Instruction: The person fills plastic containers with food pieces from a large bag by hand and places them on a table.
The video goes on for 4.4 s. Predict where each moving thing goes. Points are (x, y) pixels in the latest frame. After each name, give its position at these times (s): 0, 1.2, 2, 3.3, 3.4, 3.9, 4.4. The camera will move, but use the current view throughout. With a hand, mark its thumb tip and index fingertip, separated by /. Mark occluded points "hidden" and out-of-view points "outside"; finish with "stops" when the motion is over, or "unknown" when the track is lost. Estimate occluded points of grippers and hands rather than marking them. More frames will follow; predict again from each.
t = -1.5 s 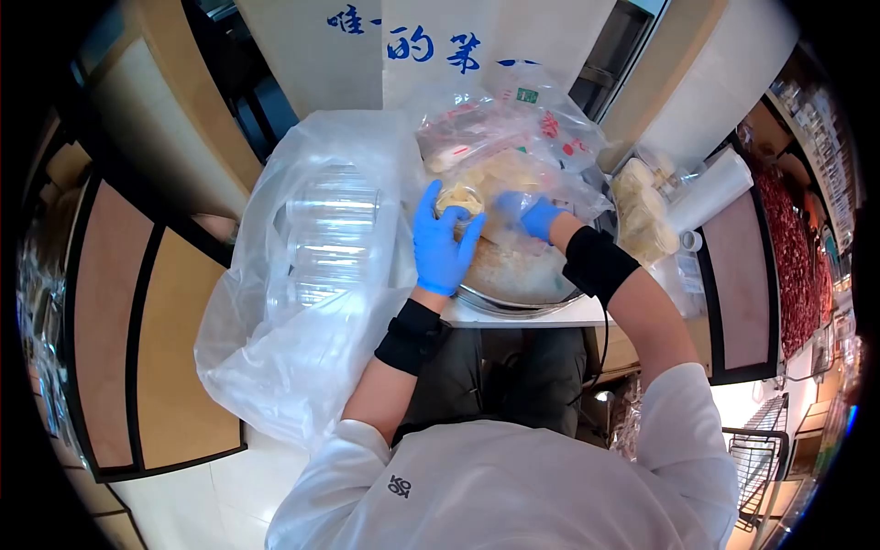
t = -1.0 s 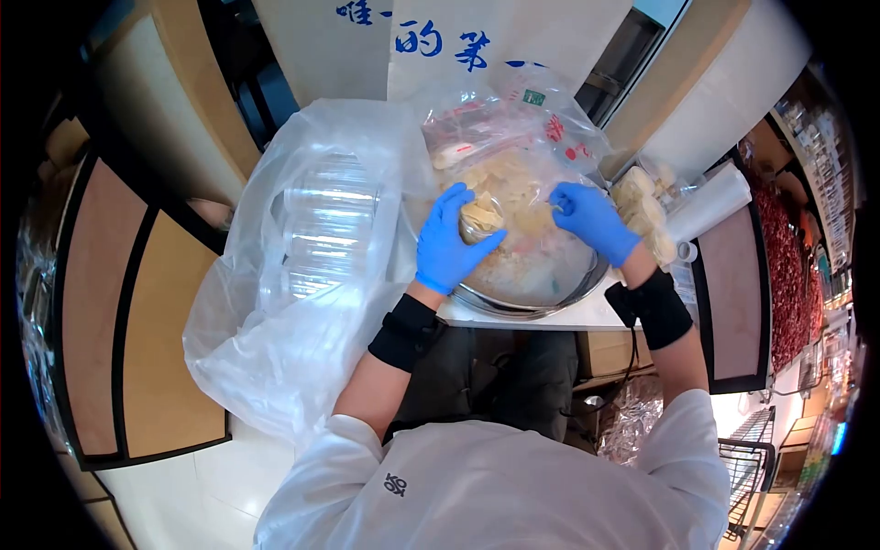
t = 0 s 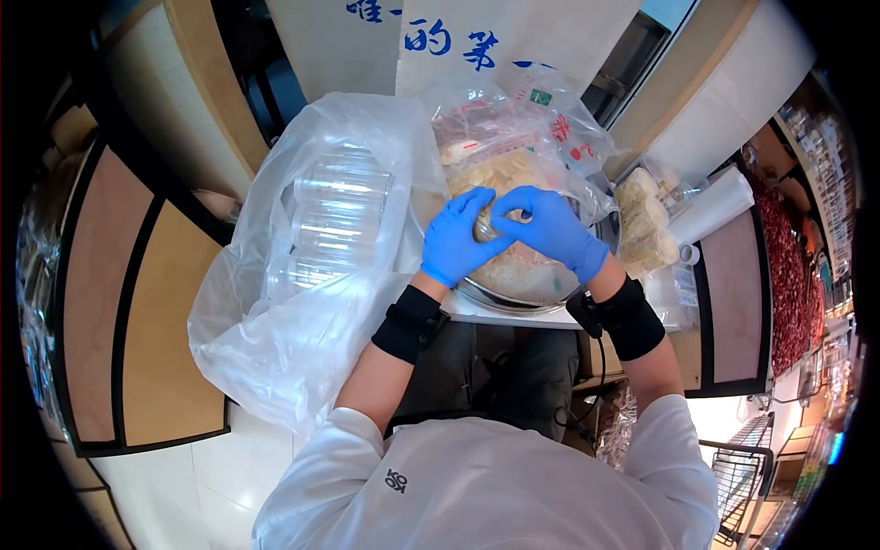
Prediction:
left hand: (511, 234)/(491, 191) (507, 236)/(506, 221) (505, 234)/(500, 217) (508, 234)/(488, 180) (508, 235)/(488, 180) (504, 231)/(493, 188) (508, 232)/(494, 185)
right hand: (502, 222)/(500, 212) (527, 193)/(521, 166) (523, 181)/(522, 174) (542, 187)/(534, 179) (524, 192)/(515, 183) (511, 199)/(509, 189) (501, 204)/(494, 196)

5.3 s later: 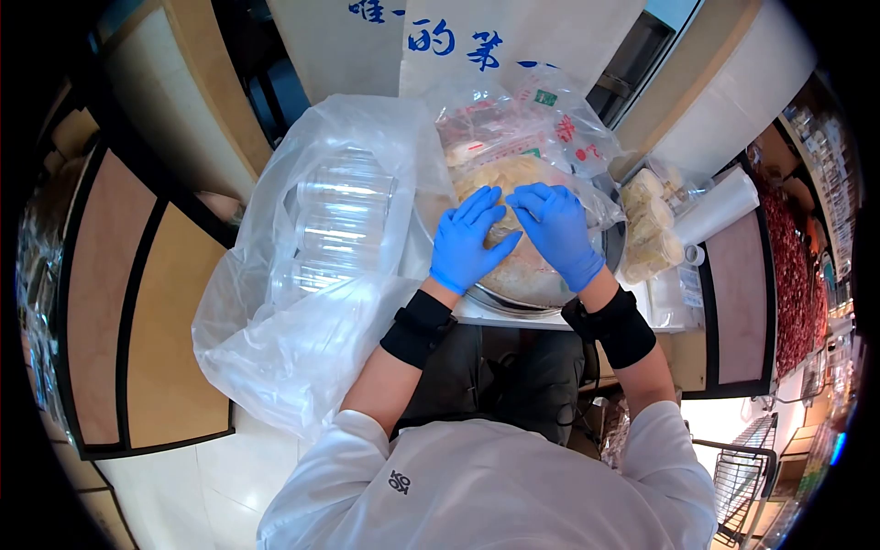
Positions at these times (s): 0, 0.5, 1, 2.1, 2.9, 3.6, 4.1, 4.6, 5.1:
left hand: (514, 232)/(503, 208) (516, 233)/(507, 198) (516, 237)/(511, 207) (524, 232)/(516, 207) (517, 232)/(501, 185) (516, 233)/(511, 207) (516, 230)/(508, 204) (515, 233)/(491, 175) (502, 233)/(500, 188)
right hand: (517, 207)/(513, 199) (517, 208)/(512, 196) (527, 206)/(521, 188) (542, 213)/(537, 203) (497, 190)/(495, 178) (547, 199)/(549, 195) (575, 225)/(574, 217) (513, 200)/(513, 187) (503, 220)/(507, 208)

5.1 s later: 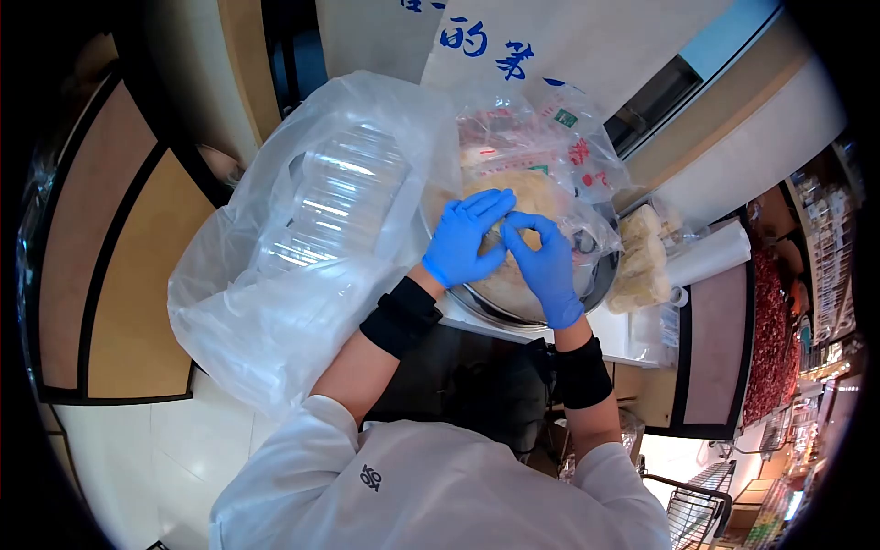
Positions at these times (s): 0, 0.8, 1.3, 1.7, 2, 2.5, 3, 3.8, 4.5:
clear round jar lid: hidden hidden hidden hidden hidden (613, 252) (566, 246) (514, 217) (514, 225)
left hand: (504, 240)/(511, 196) (497, 212)/(507, 193) (503, 217)/(511, 209) (502, 217)/(506, 206) (506, 216)/(508, 184) (516, 239)/(519, 193) (527, 254)/(531, 210) (521, 252)/(504, 205) (520, 259)/(510, 212)
right hand: (508, 228)/(513, 217) (544, 218)/(548, 201) (554, 250)/(561, 235) (592, 264)/(594, 266) (569, 277)/(579, 264) (594, 268)/(616, 237) (540, 252)/(565, 229) (508, 244)/(522, 196) (512, 247)/(508, 193)

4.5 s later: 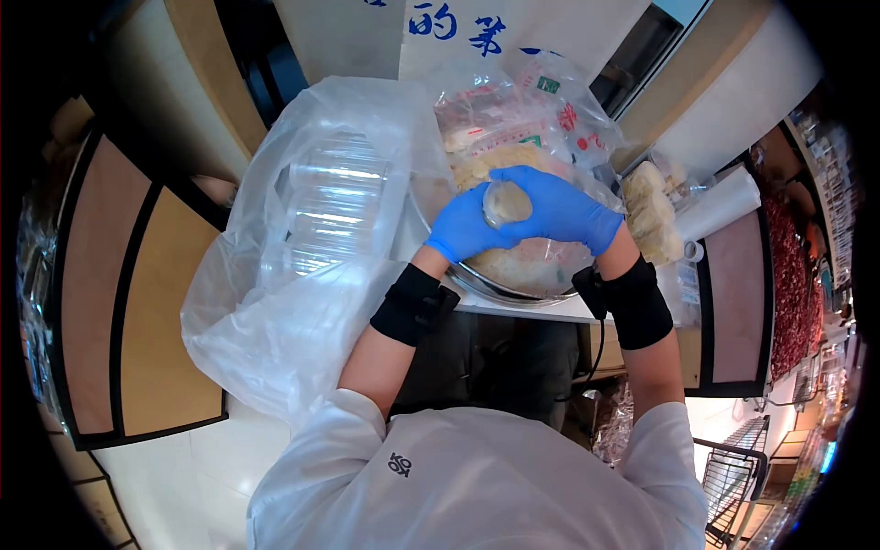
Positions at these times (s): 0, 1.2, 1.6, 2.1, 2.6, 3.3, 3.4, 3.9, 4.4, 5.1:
clear plastic jar: (502, 209) (508, 214) (504, 217) (500, 221) (494, 222) (483, 223) (500, 224) (706, 330) (665, 476) (695, 365)
clear round jar lid: (506, 202) (513, 204) hidden hidden hidden hidden hidden (729, 354) (672, 496) (716, 381)
left hand: (519, 236)/(503, 189) (515, 248)/(511, 202) (515, 250)/(512, 204) (510, 248)/(505, 207) (504, 236)/(499, 226) (508, 248)/(514, 211) (507, 246)/(514, 204) (480, 216)/(460, 216) (499, 213)/(484, 221) (494, 215)/(480, 220)
right hand: (508, 226)/(496, 170) (490, 198)/(536, 138) (490, 198)/(535, 149) (493, 205)/(530, 157) (497, 215)/(531, 165) (499, 239)/(518, 193) (525, 260)/(543, 217) (757, 365)/(754, 352) (695, 482)/(692, 490) (723, 372)/(734, 368)

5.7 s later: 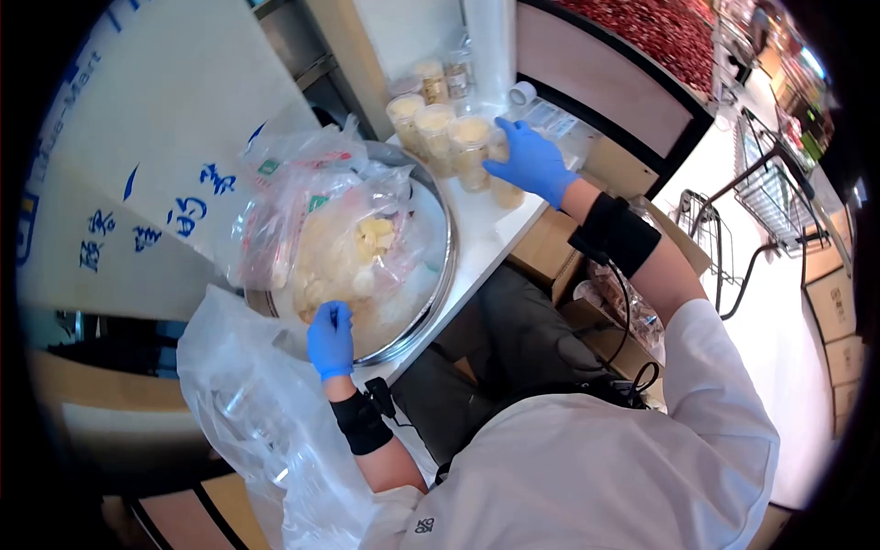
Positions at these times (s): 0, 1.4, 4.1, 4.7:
left hand: (342, 304)/(341, 306) (374, 413)/(346, 405) (434, 410)/(335, 376) (272, 330)/(260, 293)
right hand: (487, 164)/(501, 123) (390, 237)/(387, 235) (374, 250)/(380, 249) (379, 246)/(386, 246)

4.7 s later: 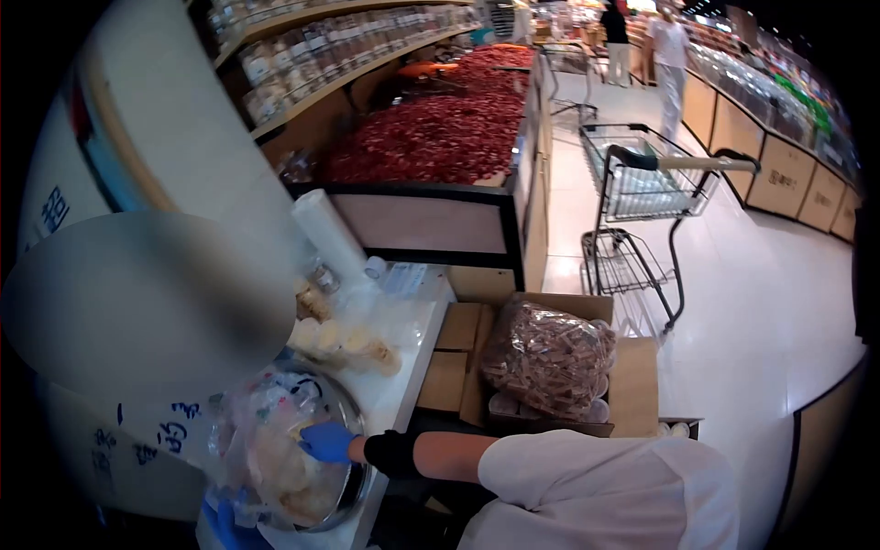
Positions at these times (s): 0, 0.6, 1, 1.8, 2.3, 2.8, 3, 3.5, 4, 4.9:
clear plastic jar: hidden (290, 481) (284, 469) (287, 455) (278, 447) (273, 462) (242, 486) (258, 478) (267, 470) (287, 481)
small bunch of pale yellow food slices: hidden hidden hidden hidden hidden hidden (297, 438) (308, 430) (298, 430) (279, 490)
left hand: (227, 502)/(220, 485) (267, 491)/(247, 478) (254, 475)/(243, 466) (252, 483)/(275, 497) (303, 499)/(282, 499) (294, 467)/(273, 456) (271, 475)/(254, 483) (279, 478)/(256, 491) (287, 482)/(251, 486) (293, 485)/(254, 477)
right hand: (300, 441)/(308, 438) (286, 427)/(288, 442) (299, 459)/(284, 448) (305, 461)/(282, 424) (295, 452)/(283, 414) (299, 455)/(286, 441) (301, 430)/(296, 428) (312, 437)/(308, 426) (299, 425)/(294, 419) (293, 475)/(288, 476)

